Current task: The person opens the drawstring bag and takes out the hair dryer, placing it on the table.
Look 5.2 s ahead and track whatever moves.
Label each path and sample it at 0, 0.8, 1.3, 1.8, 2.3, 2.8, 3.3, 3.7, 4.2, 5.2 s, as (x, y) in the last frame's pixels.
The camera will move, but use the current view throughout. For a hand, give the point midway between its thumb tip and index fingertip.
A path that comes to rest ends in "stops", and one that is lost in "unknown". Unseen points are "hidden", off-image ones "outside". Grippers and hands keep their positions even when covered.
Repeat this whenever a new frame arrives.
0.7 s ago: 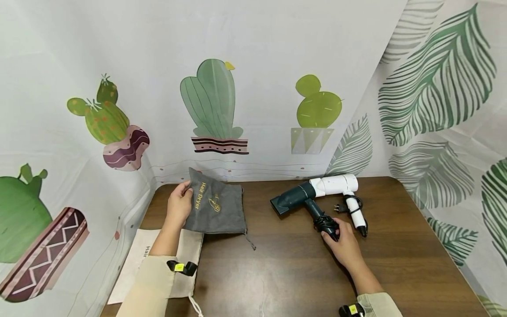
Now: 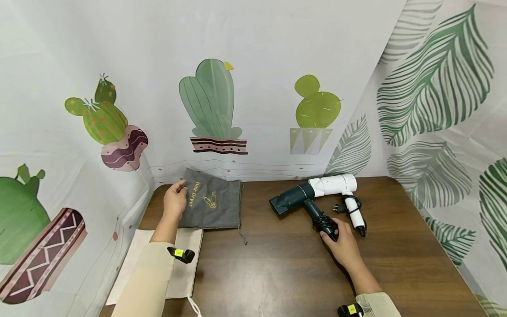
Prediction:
gray drawstring bag: (212, 203) (206, 202) (207, 203) (206, 203) (207, 203) (206, 203) (204, 202) (202, 203) (196, 203) (184, 204)
left hand: (185, 184) (177, 187) (178, 197) (186, 200) (212, 202) (218, 208) (217, 208) (214, 208) (208, 208) (196, 209)

